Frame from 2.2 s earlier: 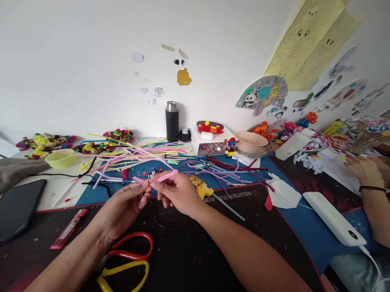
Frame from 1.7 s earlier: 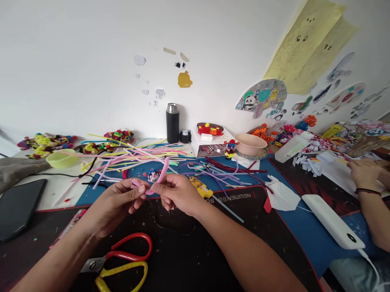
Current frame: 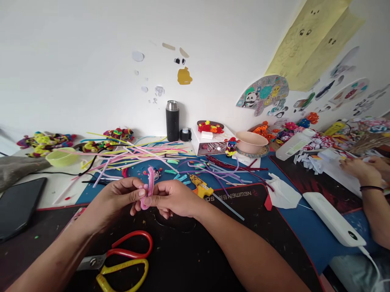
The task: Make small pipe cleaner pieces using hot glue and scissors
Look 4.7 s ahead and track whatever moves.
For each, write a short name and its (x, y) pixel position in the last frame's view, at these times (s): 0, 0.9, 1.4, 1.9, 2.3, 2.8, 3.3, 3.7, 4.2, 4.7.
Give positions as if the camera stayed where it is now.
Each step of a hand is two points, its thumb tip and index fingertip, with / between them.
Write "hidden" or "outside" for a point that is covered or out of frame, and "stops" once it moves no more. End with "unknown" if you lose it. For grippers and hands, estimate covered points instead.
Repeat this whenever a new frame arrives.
pink pipe cleaner: (149, 190) (148, 201) (141, 187) (150, 185) (153, 181) (155, 181) (157, 178) stops
left hand: (151, 196)/(146, 193) (148, 204)/(150, 203) (145, 185)/(142, 185) (150, 187)/(150, 189) (150, 188)/(153, 188) (148, 191)/(156, 173) (157, 189)/(158, 173) (163, 189)/(163, 196) (158, 189)/(157, 200) (160, 190)/(160, 199)
right hand: (137, 207)/(149, 204) (134, 227)/(144, 219) (141, 192)/(153, 199) (149, 184)/(155, 187) (148, 187)/(154, 185) (146, 192)/(153, 189) (152, 184)/(157, 188) (157, 174)/(162, 180) (155, 176)/(160, 182) (153, 178)/(159, 185)

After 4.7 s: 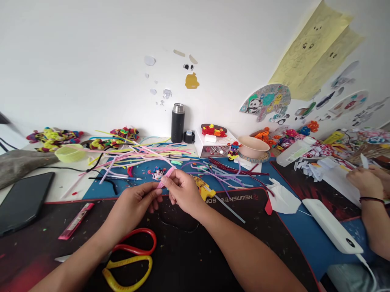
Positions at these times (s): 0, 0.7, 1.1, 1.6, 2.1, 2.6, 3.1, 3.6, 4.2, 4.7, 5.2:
pink pipe cleaner: (165, 179) (167, 179) (166, 179) (163, 182) (166, 181) (166, 179) (162, 182) (158, 191) (153, 204) (154, 188) (157, 186)
left hand: (166, 189)/(165, 198) (171, 194)/(166, 201) (166, 189)/(159, 202) (163, 187)/(157, 202) (164, 188)/(155, 204) (166, 190)/(159, 201) (159, 180)/(156, 183) (159, 188)/(157, 189) (160, 200)/(161, 202) (158, 180)/(152, 185) (158, 180)/(153, 184)
right hand: (161, 177)/(165, 184) (159, 176)/(167, 185) (158, 177)/(166, 185) (169, 169)/(164, 180) (174, 166)/(163, 180) (161, 177)/(163, 185) (160, 181)/(171, 191) (148, 198)/(163, 204) (146, 217)/(147, 221) (154, 187)/(155, 192) (152, 189)/(158, 196)

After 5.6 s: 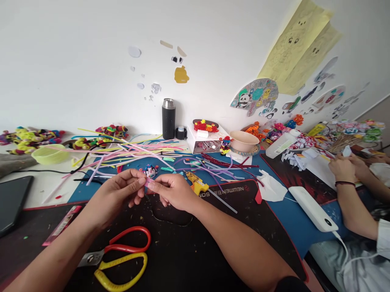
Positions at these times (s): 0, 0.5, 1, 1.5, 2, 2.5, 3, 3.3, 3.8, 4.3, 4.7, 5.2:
pink pipe cleaner: (148, 182) (142, 189) (144, 190) (146, 189) (144, 187) (144, 184) (148, 182) (148, 184) (150, 185) (148, 181) (148, 179) (150, 182)
left hand: (148, 178)/(145, 181) (146, 189)/(151, 184) (153, 188)/(148, 188) (153, 182)/(147, 187) (155, 190)/(152, 189) (155, 183)/(148, 186) (151, 181)/(149, 186) (154, 181)/(151, 185) (152, 183)/(150, 187) (150, 181)/(146, 186) (149, 178)/(144, 185) (152, 181)/(151, 185)
right hand: (144, 185)/(152, 194) (144, 191)/(149, 201) (144, 186)/(148, 192) (145, 186)/(149, 195) (148, 184)/(152, 197) (147, 182)/(152, 192) (148, 180)/(151, 189) (145, 186)/(152, 189) (145, 185)/(153, 193) (145, 183)/(151, 192) (145, 185)/(150, 184) (146, 181)/(151, 187)

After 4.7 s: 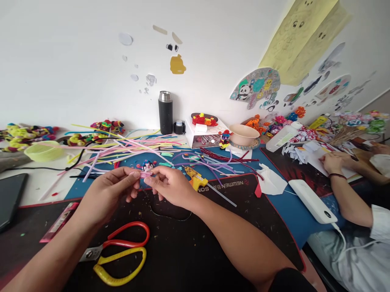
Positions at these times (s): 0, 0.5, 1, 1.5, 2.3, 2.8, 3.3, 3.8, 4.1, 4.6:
pink pipe cleaner: (144, 175) (146, 178) (146, 178) (144, 180) (147, 181) (149, 180) (147, 180) (148, 184) (148, 181) (149, 184)
left hand: (144, 174)/(140, 181) (148, 177)/(147, 181) (148, 176)/(146, 181) (149, 179)/(147, 181) (151, 178)/(145, 184) (148, 182)/(151, 181) (150, 180)/(146, 188) (154, 186)/(146, 194) (154, 182)/(148, 190) (148, 183)/(150, 189)
right hand: (141, 181)/(146, 180) (142, 177)/(147, 183) (146, 180)/(151, 186) (145, 179)/(151, 188) (147, 180)/(154, 190) (150, 174)/(155, 188) (149, 170)/(151, 188) (147, 176)/(155, 191) stops

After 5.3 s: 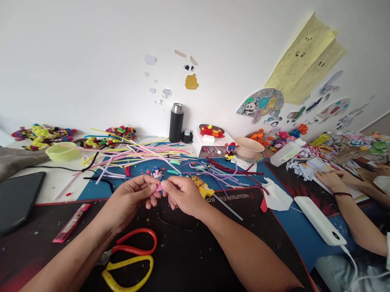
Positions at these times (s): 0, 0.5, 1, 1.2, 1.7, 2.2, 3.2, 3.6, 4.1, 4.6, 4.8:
left hand: (162, 186)/(160, 187) (162, 188)/(163, 189) (162, 186)/(159, 199) (163, 186)/(162, 197) (164, 184)/(163, 188) (164, 184)/(160, 196) (160, 188)/(156, 200) (157, 188)/(155, 197) (158, 186)/(157, 185) (158, 180)/(154, 186) (157, 182)/(151, 187)
right hand: (160, 182)/(165, 196) (163, 178)/(168, 195) (164, 179)/(169, 197) (165, 179)/(167, 197) (165, 180)/(166, 197) (161, 186)/(162, 202) (155, 193)/(160, 209) (157, 191)/(156, 205) (161, 184)/(161, 204) (156, 188)/(157, 199) (155, 190)/(157, 203)

